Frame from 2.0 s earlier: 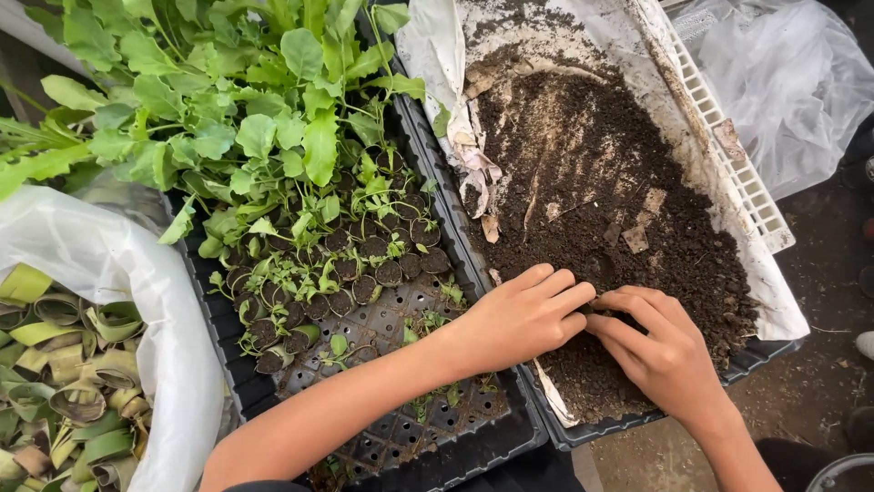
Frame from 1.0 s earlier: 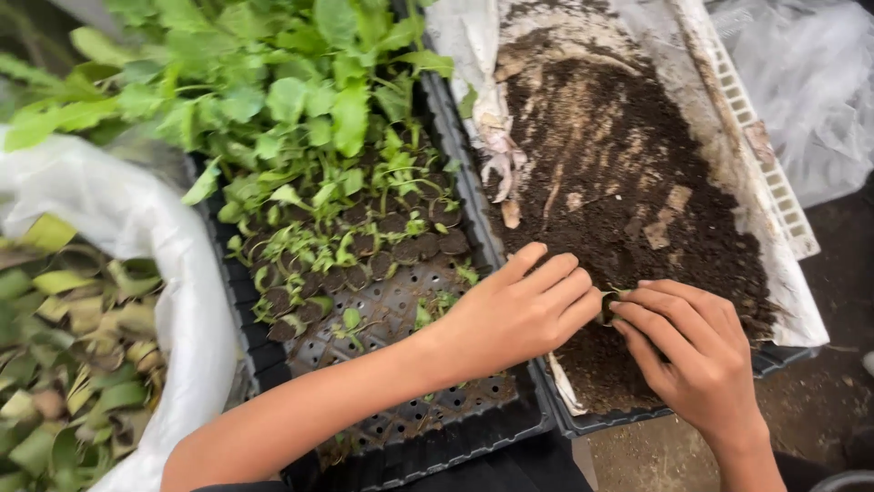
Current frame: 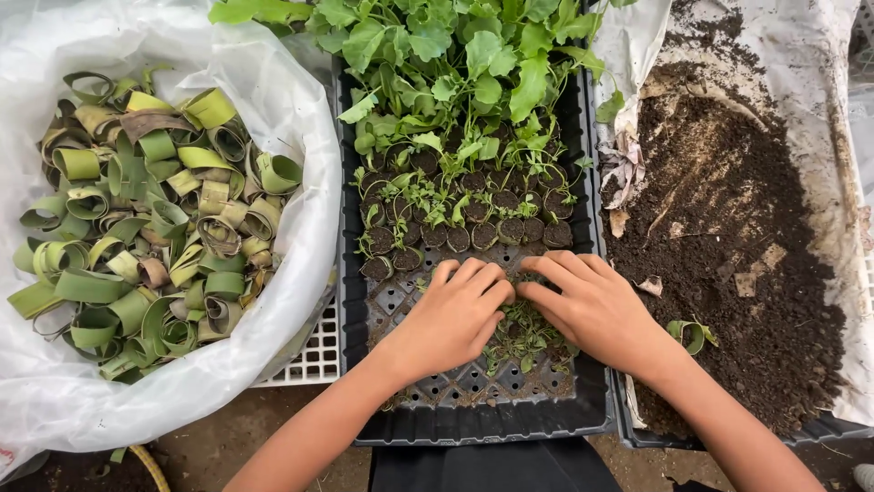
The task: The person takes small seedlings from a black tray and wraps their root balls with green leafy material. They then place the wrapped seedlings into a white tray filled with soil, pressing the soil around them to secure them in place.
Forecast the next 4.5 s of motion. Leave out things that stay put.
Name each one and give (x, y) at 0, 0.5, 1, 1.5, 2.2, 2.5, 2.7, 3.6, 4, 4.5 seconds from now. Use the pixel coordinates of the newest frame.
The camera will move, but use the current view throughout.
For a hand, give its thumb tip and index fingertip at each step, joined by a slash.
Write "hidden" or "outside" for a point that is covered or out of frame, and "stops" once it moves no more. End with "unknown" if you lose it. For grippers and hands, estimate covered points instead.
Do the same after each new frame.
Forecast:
small green seedling: hidden hidden hidden (536, 307) (533, 308) (526, 290) (559, 302) (593, 312) (606, 299) (615, 307)
left hand: (497, 311)/(505, 299) (499, 300)/(512, 290) (525, 316)/(526, 305) (528, 312)/(530, 316) (519, 301)/(532, 310) (508, 281)/(521, 291) (547, 303)/(547, 314) (559, 326)/(546, 331) (525, 336)/(513, 339) (625, 332)/(646, 279)
right hand: (540, 297)/(533, 298) (543, 302)/(536, 295) (554, 303)/(531, 286) (558, 325)/(530, 291) (559, 335)/(556, 340) (565, 351)/(555, 337) (571, 341)/(575, 288) (631, 314)/(625, 307) (637, 308)/(626, 299) (632, 322)/(630, 320)

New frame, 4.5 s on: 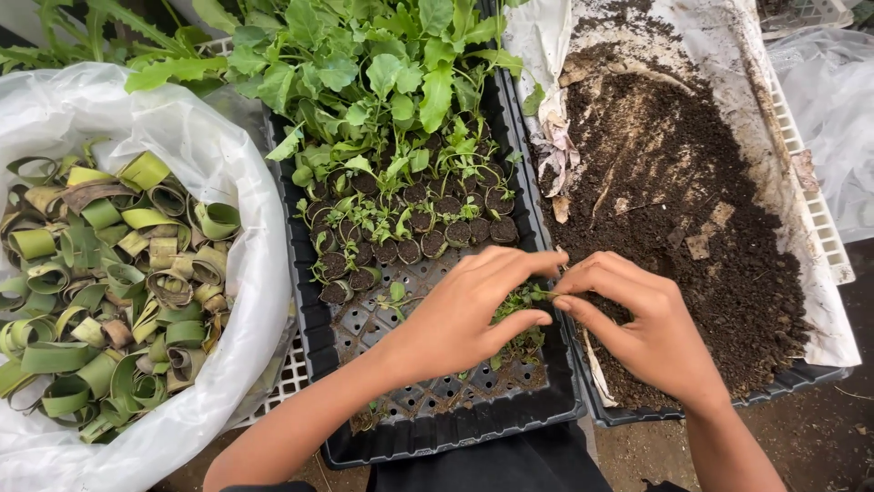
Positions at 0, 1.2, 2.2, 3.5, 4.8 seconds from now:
rolled green leaf pot: hidden (661, 307) (654, 309) (643, 310) (654, 309)
small green seedling: (541, 294) (682, 295) (655, 310) (647, 309) (659, 306)
left hand: (549, 317)/(563, 262) (678, 291)/(682, 293) (653, 307)/(656, 313) (628, 302)/(631, 297) (649, 303)/(650, 296)
right hand: (557, 305)/(558, 304) (665, 362)/(675, 321) (684, 318)/(683, 304) (660, 330)/(666, 300) (700, 312)/(690, 304)

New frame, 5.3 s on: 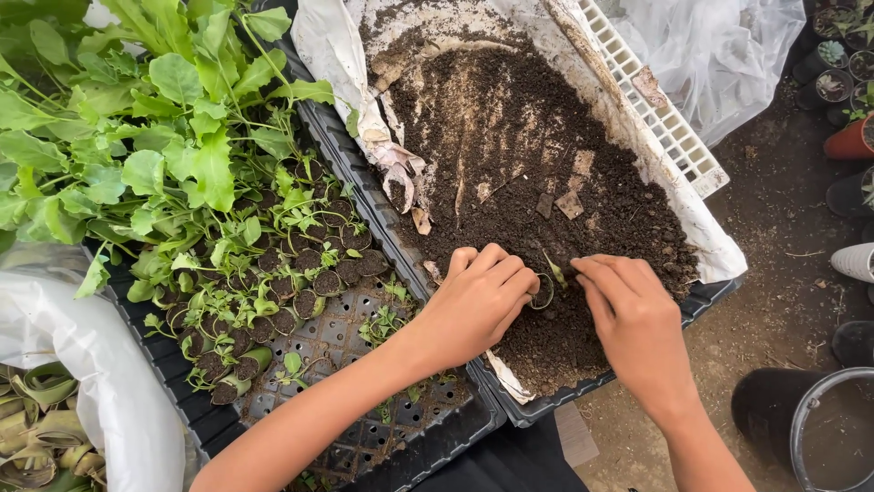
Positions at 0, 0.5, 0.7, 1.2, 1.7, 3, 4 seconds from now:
left hand: (524, 295)/(525, 294) (524, 295)/(522, 292) (505, 293)/(518, 293) (502, 290)/(519, 294) (496, 296)/(527, 291) (514, 295)/(527, 283) (513, 297)/(523, 285)
right hand: (581, 284)/(575, 261) (552, 320)/(544, 275) (547, 327)/(545, 281) (534, 332)/(536, 283) (595, 291)/(620, 252) (549, 309)/(545, 275) (529, 330)/(528, 279)

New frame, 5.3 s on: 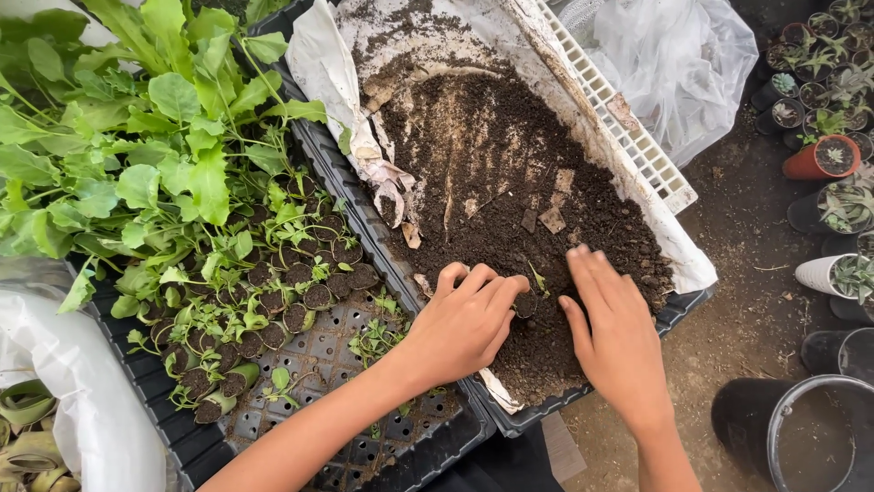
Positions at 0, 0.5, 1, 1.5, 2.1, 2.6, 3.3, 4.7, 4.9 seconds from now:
rolled green leaf pot: (523, 302) (526, 301) (521, 301) (518, 305) (515, 309) (516, 309) (517, 305) (486, 319) (429, 333)
small green seedling: hidden hidden hidden hidden hidden hidden hidden (480, 319) (422, 331)
left hand: (507, 310)/(519, 290) (508, 309)/(519, 288) (504, 309)/(521, 283) (505, 311)/(524, 276) (503, 311)/(519, 282) (502, 312)/(519, 280) (502, 312)/(522, 276) (460, 322)/(483, 287) (411, 329)/(418, 300)
right hand: (564, 302)/(568, 253) (552, 335)/(547, 302) (534, 314)/(527, 289) (516, 341)/(521, 284) (517, 342)/(515, 293) (517, 341)/(515, 293) (515, 342)/(518, 289) (486, 340)/(487, 299) (436, 353)/(433, 316)

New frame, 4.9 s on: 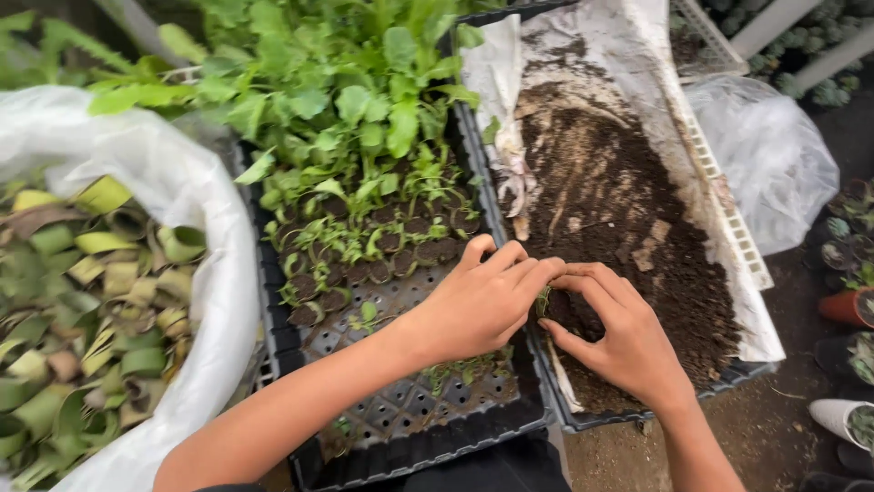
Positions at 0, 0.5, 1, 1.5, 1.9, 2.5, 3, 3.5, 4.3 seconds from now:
rolled green leaf pot: (549, 302) (396, 294) (361, 291) (351, 292) stops
small green seedling: (542, 299) (388, 284) hidden hidden hidden hidden hidden hidden hidden
left hand: (529, 296)/(554, 269) (376, 286)/(391, 251) (339, 282)/(350, 257) (332, 286)/(344, 260) (335, 289)/(347, 263) (328, 286)/(340, 262) (339, 330)/(344, 320) (341, 368)/(363, 336) (342, 335)/(344, 313)
right hand: (547, 323)/(554, 290) (399, 310)/(394, 281) (366, 312)/(379, 285) (348, 311)/(372, 284) (355, 317)/(378, 288) (349, 310)/(365, 281) (380, 302)/(374, 294) (358, 307)/(368, 294) (366, 298)/(377, 286)

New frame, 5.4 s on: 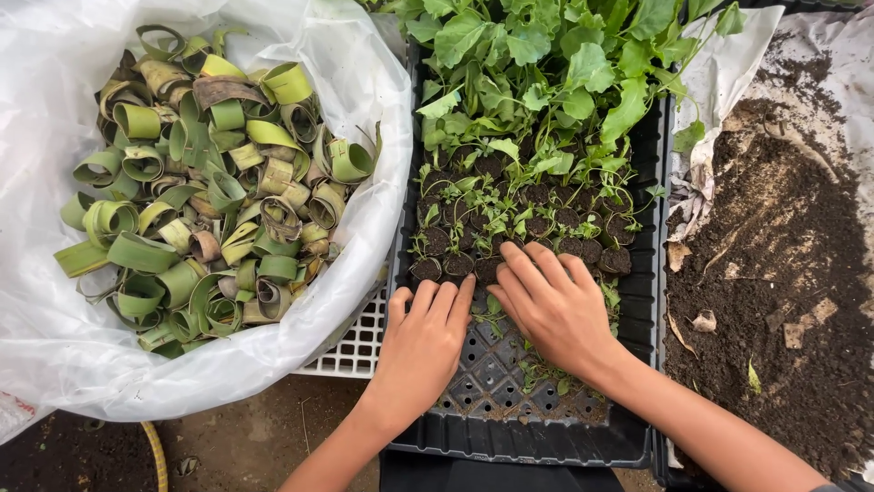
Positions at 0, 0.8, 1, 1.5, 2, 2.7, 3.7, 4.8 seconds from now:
left hand: (454, 320)/(469, 277) (222, 282)/(222, 251) (220, 259)/(205, 254) (208, 242)/(200, 243) (203, 274)/(215, 250) (114, 295)/(82, 255) (67, 312)/(87, 291) (244, 248)/(227, 195)
right hand: (488, 285)/(503, 269) (409, 303)/(376, 283) (307, 264)/(269, 265) (283, 221)/(248, 248) (273, 244)/(267, 247) (169, 273)/(139, 244) (174, 239)/(162, 223) (282, 232)/(235, 217)

